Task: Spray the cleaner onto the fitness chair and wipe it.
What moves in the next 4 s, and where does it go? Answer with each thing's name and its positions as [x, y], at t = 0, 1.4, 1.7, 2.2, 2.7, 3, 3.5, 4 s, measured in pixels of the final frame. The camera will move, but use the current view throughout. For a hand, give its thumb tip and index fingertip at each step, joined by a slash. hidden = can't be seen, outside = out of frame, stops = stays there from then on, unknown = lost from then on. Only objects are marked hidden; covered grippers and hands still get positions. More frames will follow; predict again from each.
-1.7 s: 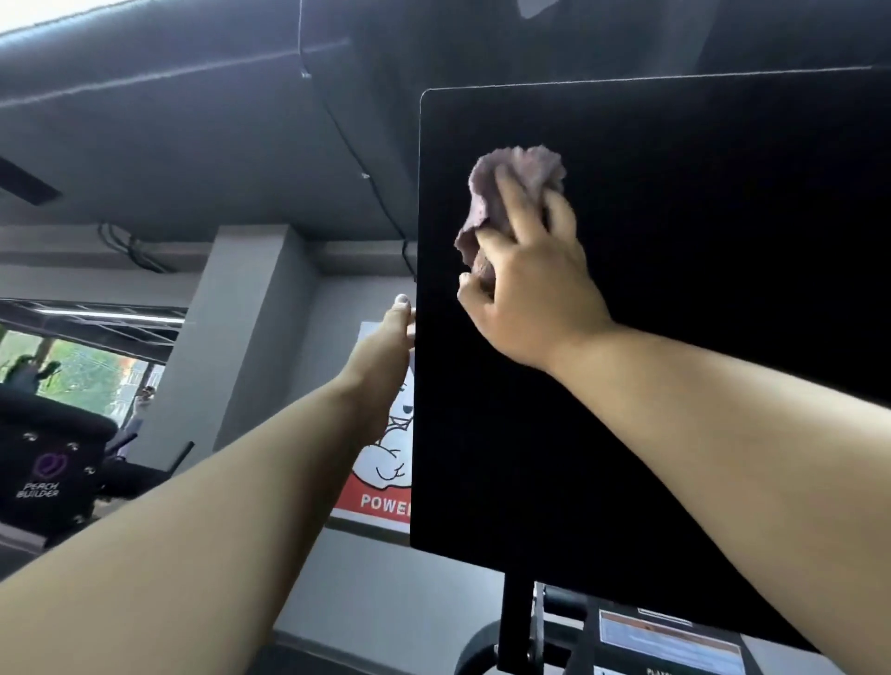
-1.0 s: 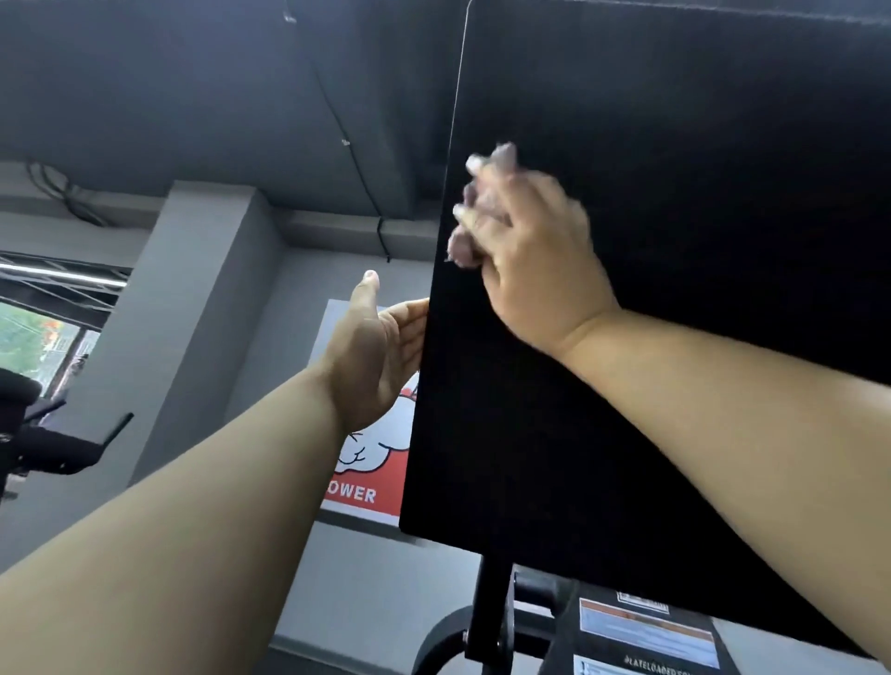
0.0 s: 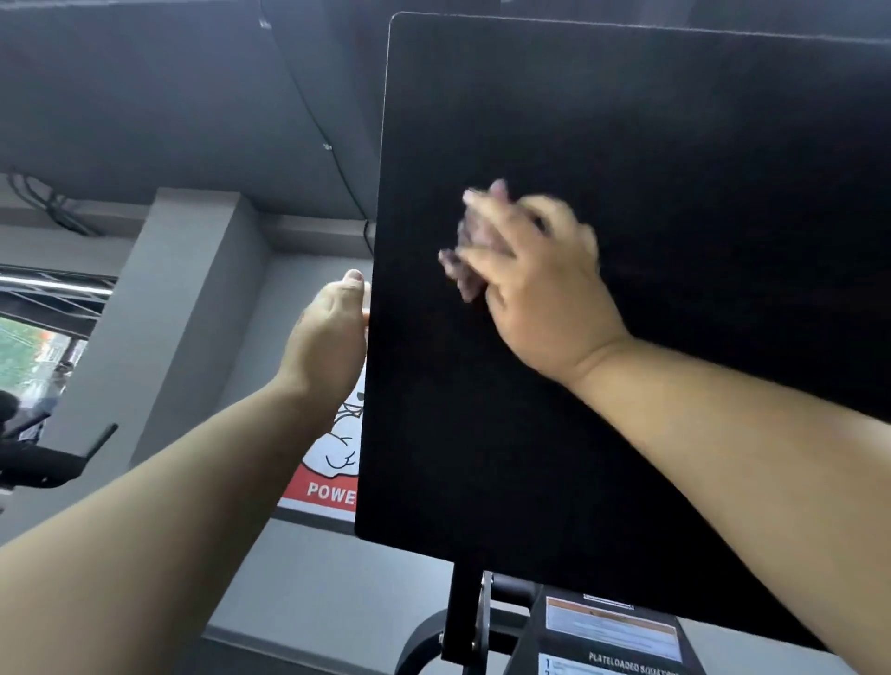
pink cleaning cloth: [479, 239] [683, 285] [666, 366] [645, 369] [580, 354] [732, 281] [760, 452] [787, 463]
left hand: [350, 269]/[384, 296] [524, 326]/[558, 238] [563, 327]/[613, 236] [546, 341]/[607, 242] [500, 366]/[551, 267] [536, 368]/[610, 276] [613, 420]/[671, 333] [708, 497]/[745, 409]
right hand: [485, 255]/[464, 235] [717, 282]/[673, 275] [703, 379]/[659, 359] [696, 385]/[647, 357] [603, 373]/[573, 363] [755, 293]/[714, 285] [795, 443]/[730, 434] [849, 478]/[775, 444]

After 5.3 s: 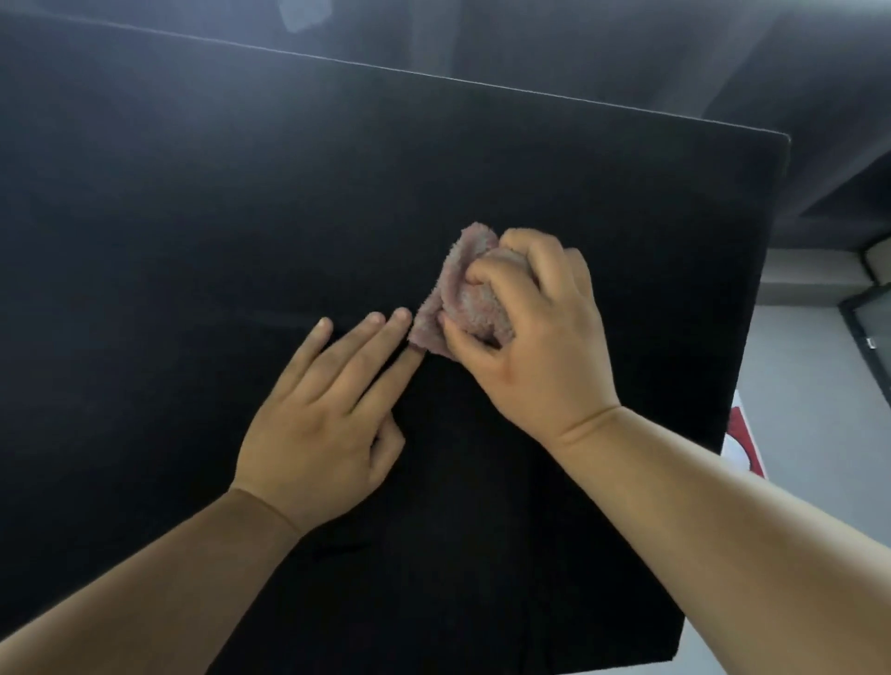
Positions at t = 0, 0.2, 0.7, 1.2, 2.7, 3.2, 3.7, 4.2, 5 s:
pink cleaning cloth: [466, 292] [470, 370] [495, 386] [585, 332] [686, 358] [718, 421] [693, 609] [713, 471] [693, 537]
left hand: [384, 399]/[413, 333] [382, 398]/[410, 333] [381, 394]/[407, 329] [443, 396]/[470, 313] [595, 399]/[610, 333] [594, 412]/[615, 346] [643, 612]/[675, 537] [726, 503]/[714, 461] [676, 556]/[683, 520]
right hand: [454, 313]/[477, 280] [464, 389]/[469, 367] [509, 400]/[508, 394] [584, 358]/[586, 334] [723, 389]/[705, 358] [769, 441]/[735, 421] [710, 612]/[700, 586] [752, 537]/[690, 545] [719, 562]/[652, 567]

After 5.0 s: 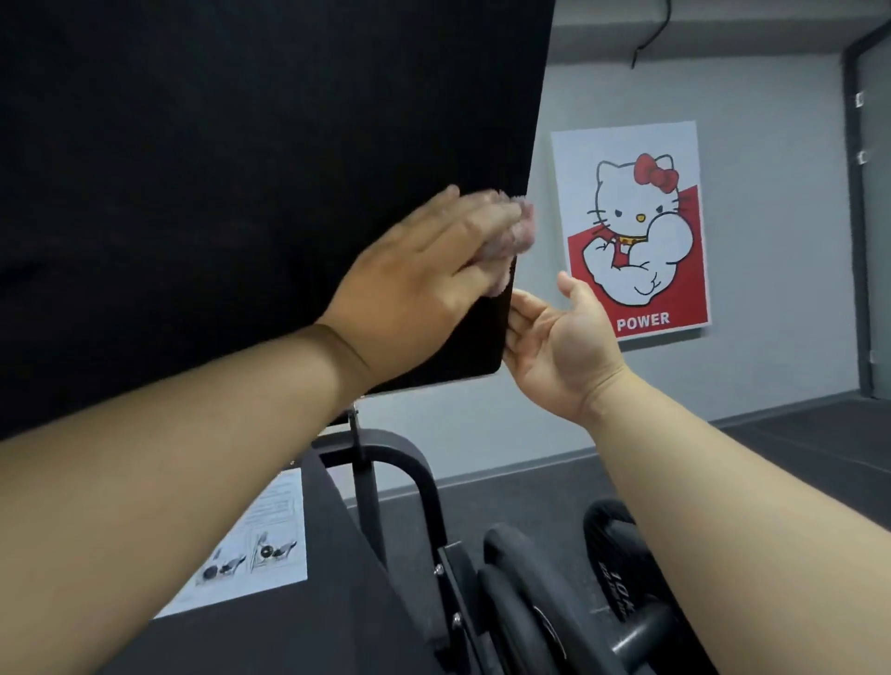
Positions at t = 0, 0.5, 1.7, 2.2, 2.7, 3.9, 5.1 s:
pink cleaning cloth: [507, 239] [447, 163] [353, 288] [296, 279] [175, 221] [7, 339] outside
left hand: [481, 262]/[501, 223] [439, 184]/[444, 135] [307, 311]/[364, 287] [255, 307]/[306, 276] [136, 260]/[181, 238] outside/[21, 347] outside
right hand: [556, 277]/[481, 290] [551, 311]/[480, 318] [458, 352]/[399, 348] [407, 358]/[347, 358] [336, 367]/[281, 365] [173, 397]/[130, 403] outside

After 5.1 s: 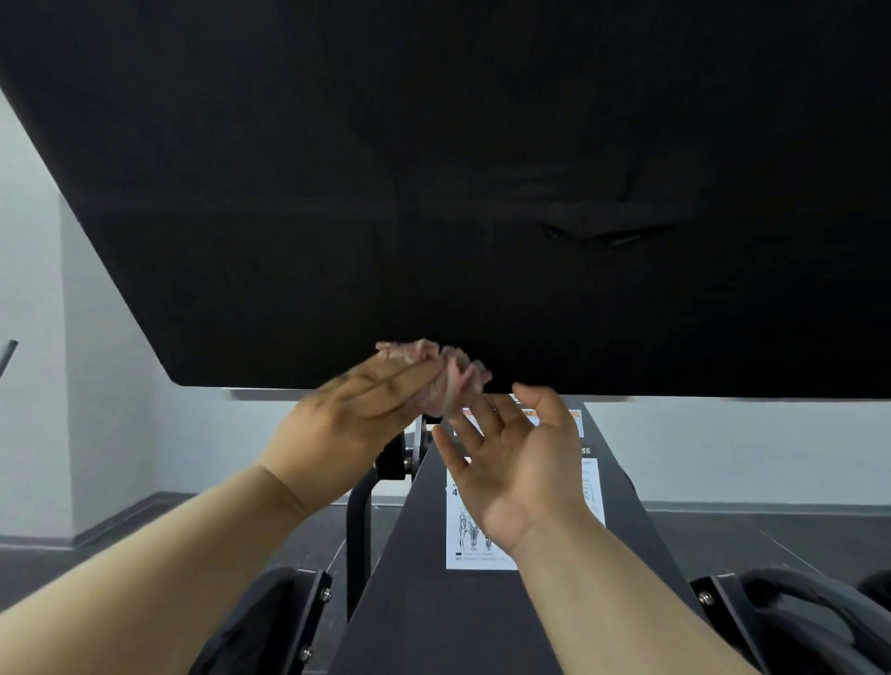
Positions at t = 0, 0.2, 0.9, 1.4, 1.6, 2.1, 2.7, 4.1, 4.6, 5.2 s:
pink cleaning cloth: [443, 379] [433, 278] [382, 355] [338, 208] [370, 277] [350, 201] [318, 391] [84, 211] [216, 361] [636, 324]
left hand: [406, 387]/[434, 381] [382, 307]/[417, 277] [340, 399]/[357, 362] [229, 359]/[247, 358] [182, 347]/[214, 347] [166, 353]/[223, 343] [162, 362]/[225, 347] [42, 354]/[165, 336] [77, 364]/[167, 357] [484, 303]/[508, 279]
right hand: [499, 385]/[486, 396] [499, 380]/[458, 374] [382, 346]/[339, 358] [329, 253]/[308, 204] [354, 328]/[316, 316] [361, 239]/[336, 200] [331, 375]/[338, 379] [109, 224]/[77, 196] [229, 391]/[224, 390] [698, 351]/[626, 346]

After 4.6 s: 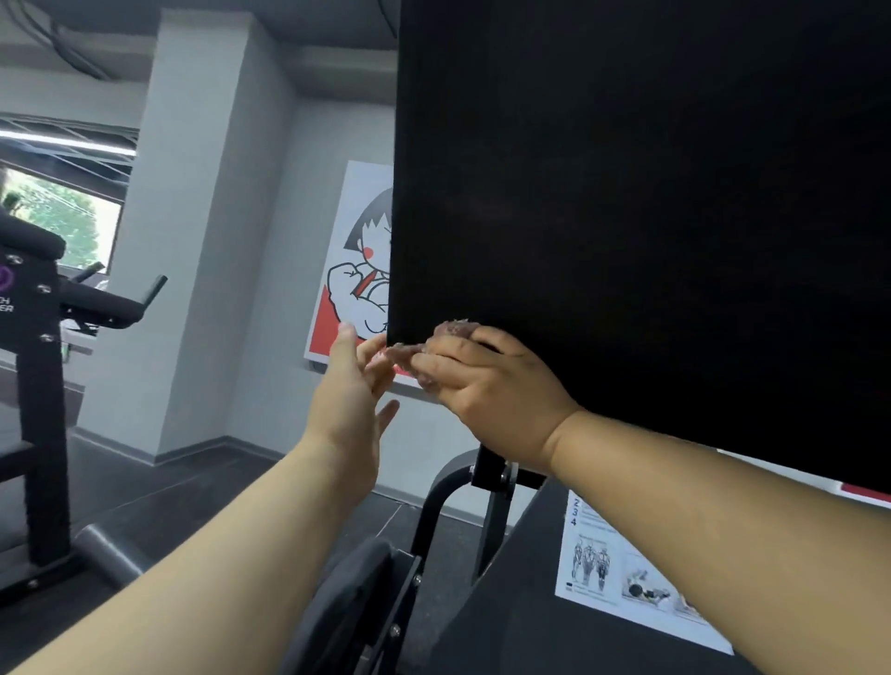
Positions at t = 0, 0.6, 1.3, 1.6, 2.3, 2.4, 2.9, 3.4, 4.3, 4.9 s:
pink cleaning cloth: [434, 345] [890, 413] outside outside [548, 235] [599, 246] outside outside outside outside
left hand: [351, 324]/[404, 333] [755, 357]/[792, 341] [851, 239]/outside [804, 255]/[852, 193] [461, 343]/[479, 257] [500, 359]/[524, 282] [886, 409]/outside outside outside outside
right hand: [447, 375]/[429, 371] outside/[867, 432] outside outside [593, 255]/[551, 245] [652, 270]/[602, 261] outside outside outside outside

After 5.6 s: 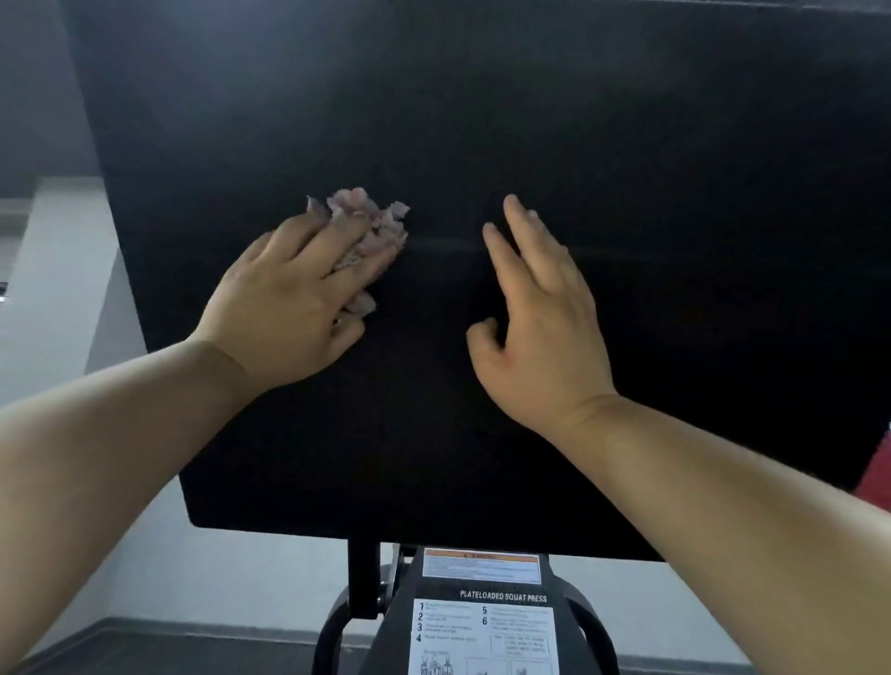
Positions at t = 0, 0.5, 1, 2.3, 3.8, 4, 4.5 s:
pink cleaning cloth: [362, 239] [209, 257] [152, 187] [256, 251] [615, 142] [719, 50] [739, 40]
left hand: [354, 297]/[379, 234] [262, 300]/[215, 226] [213, 247]/[164, 172] [256, 297]/[236, 245] [506, 198]/[482, 106] stops
right hand: [484, 315]/[488, 222] [392, 352]/[394, 261] [416, 299]/[413, 192] [364, 370]/[350, 280] [643, 172]/[603, 129] [692, 84]/[694, 9] [733, 110]/[724, 52]

